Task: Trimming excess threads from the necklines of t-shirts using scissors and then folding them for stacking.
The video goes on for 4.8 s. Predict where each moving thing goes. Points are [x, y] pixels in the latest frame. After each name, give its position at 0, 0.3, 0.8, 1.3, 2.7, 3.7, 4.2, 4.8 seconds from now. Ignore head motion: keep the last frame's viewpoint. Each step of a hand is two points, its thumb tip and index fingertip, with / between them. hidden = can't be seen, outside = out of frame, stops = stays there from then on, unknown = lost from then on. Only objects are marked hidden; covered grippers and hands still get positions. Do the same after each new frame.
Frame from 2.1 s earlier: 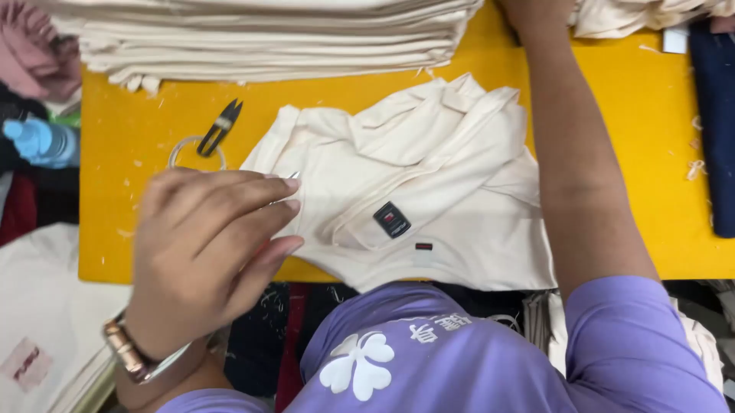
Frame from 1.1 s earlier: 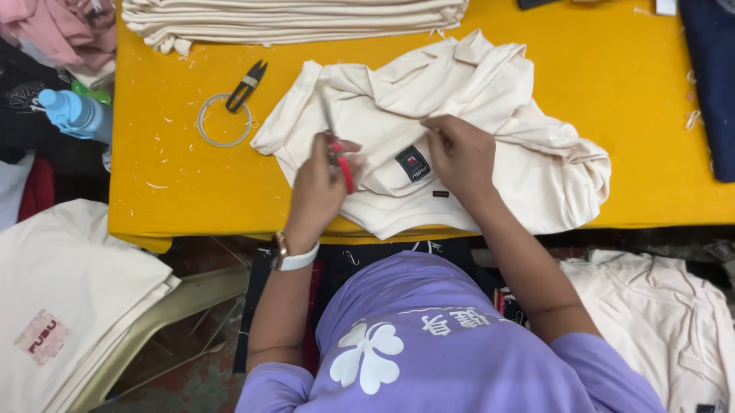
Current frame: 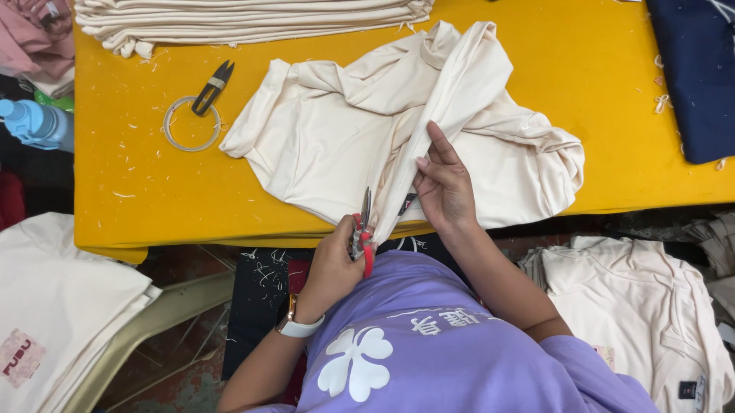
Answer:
red-handled scissors: [365, 234] [366, 238] [378, 193] [414, 196] [421, 188] stops
left hand: [379, 243]/[367, 234] [372, 254]/[361, 238] [385, 217]/[380, 180] [405, 223]/[412, 184] [408, 221]/[416, 180] [406, 225]/[413, 198] stops
right hand: [420, 165]/[430, 129] [420, 160]/[432, 124] [450, 172]/[482, 130] [452, 178]/[489, 131] [452, 173]/[480, 135] [463, 168]/[484, 138] stops

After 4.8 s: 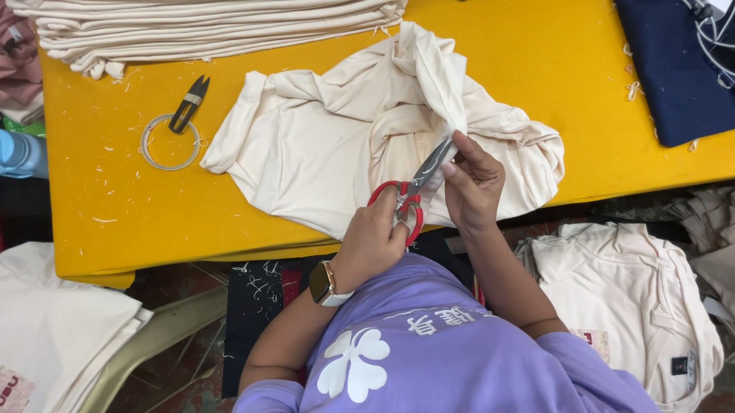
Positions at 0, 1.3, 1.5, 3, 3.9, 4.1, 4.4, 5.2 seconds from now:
red-handled scissors: [411, 190] [389, 164] [393, 184] [423, 191] [405, 178] [414, 194] [398, 195] [364, 207]
left hand: [398, 226]/[403, 199] [405, 189]/[396, 159] [390, 215]/[389, 183] [409, 224]/[413, 193] [413, 207]/[408, 174] [420, 221]/[408, 192] [406, 222]/[399, 198] [364, 234]/[368, 209]
right hand: [445, 168]/[462, 135] [437, 168]/[458, 119] [442, 167]/[468, 117] [457, 173]/[488, 132] [465, 167]/[495, 121] [474, 157]/[503, 113] [478, 152]/[509, 106] [484, 133]/[514, 84]

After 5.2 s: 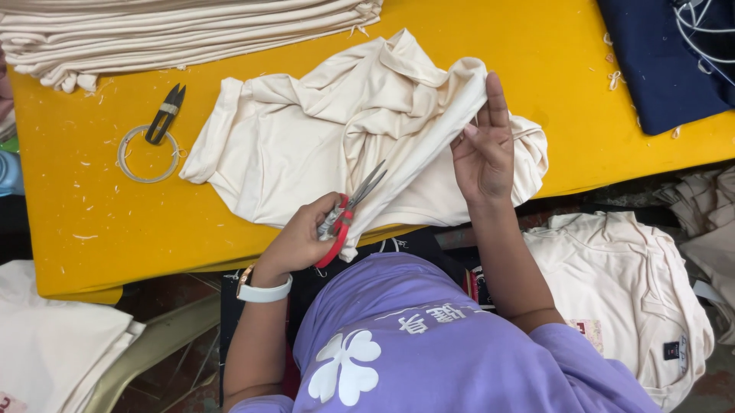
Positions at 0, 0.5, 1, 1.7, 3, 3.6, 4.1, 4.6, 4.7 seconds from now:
red-handled scissors: [348, 210] [339, 227] [383, 171] [406, 181] [412, 182] [413, 181] stops
left hand: [350, 237]/[353, 212] [333, 250]/[336, 240] [395, 198]/[383, 164] [392, 210]/[395, 184] [398, 215]/[403, 188] [401, 216]/[405, 189] [402, 213]/[405, 180] stops
right hand: [465, 129]/[493, 79] [473, 122]/[504, 75] [445, 148]/[486, 93] [448, 158]/[493, 103] [455, 153]/[478, 114] [447, 155]/[476, 109] [443, 156]/[475, 104] stops

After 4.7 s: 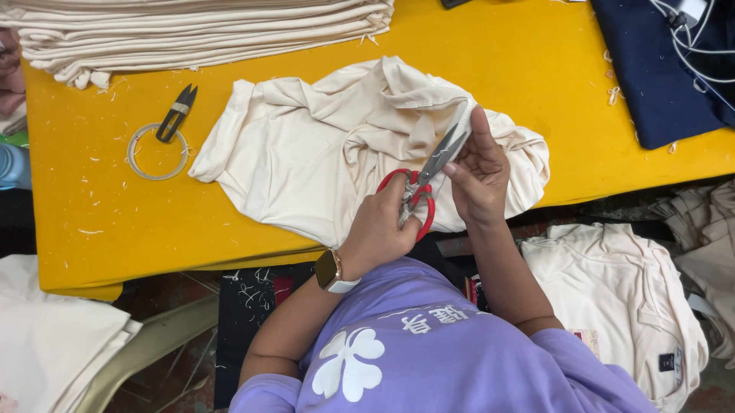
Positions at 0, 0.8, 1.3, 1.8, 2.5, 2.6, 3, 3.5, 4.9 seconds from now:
left hand: [410, 219]/[411, 187] [401, 223]/[404, 192] [400, 225]/[406, 202] [405, 224]/[412, 201] [406, 221]/[414, 196] [404, 222]/[411, 198] [413, 222]/[413, 188] stops

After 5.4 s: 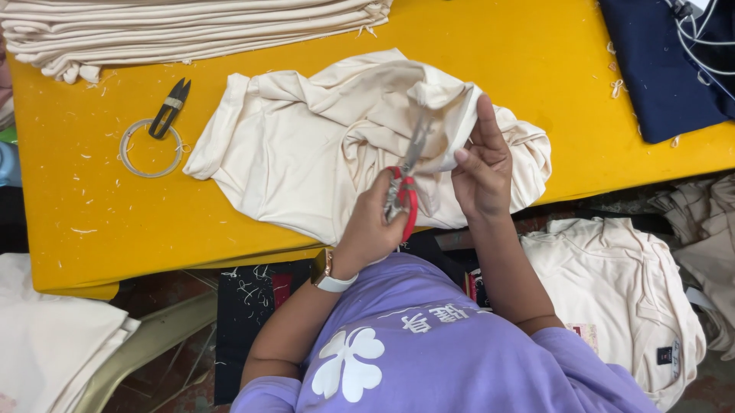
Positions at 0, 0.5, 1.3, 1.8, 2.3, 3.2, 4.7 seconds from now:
red-handled scissors: [405, 176] [431, 169] [384, 188] [384, 190] [390, 206] [408, 208] [409, 201]
left hand: [406, 208]/[407, 174] [436, 189]/[428, 165] [393, 210]/[387, 188] [394, 211]/[384, 189] [400, 227]/[387, 200] [397, 236]/[398, 212] [397, 230]/[400, 201]
right hand: [457, 153]/[485, 99] [503, 124]/[523, 70] [441, 176]/[451, 144] [422, 187]/[424, 165] [436, 186]/[445, 157] [439, 188]/[461, 153] [436, 184]/[463, 147]

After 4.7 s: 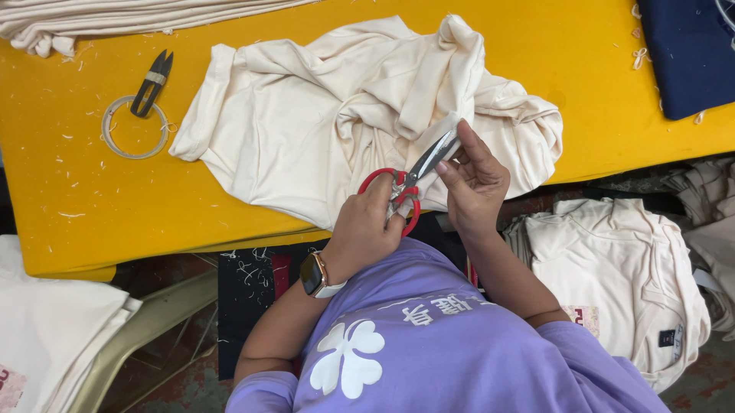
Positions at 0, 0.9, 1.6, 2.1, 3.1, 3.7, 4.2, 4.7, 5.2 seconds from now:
red-handled scissors: [408, 184] [387, 183] [402, 190] [403, 190] [388, 158] [396, 163] [398, 181] [412, 185] [411, 187]
left hand: [394, 214]/[398, 184] [385, 217]/[383, 183] [389, 222]/[392, 192] [387, 220]/[395, 195] [417, 187]/[394, 160] [407, 185]/[396, 161] [406, 210]/[395, 181] [400, 214]/[400, 187] [397, 216]/[403, 195]
right hand: [437, 165]/[466, 125] [439, 163]/[472, 113] [438, 165]/[463, 125] [437, 166]/[461, 126] [426, 178]/[444, 131] [445, 161]/[474, 113] [443, 157]/[456, 130] [444, 164]/[472, 123] [447, 161]/[472, 126]

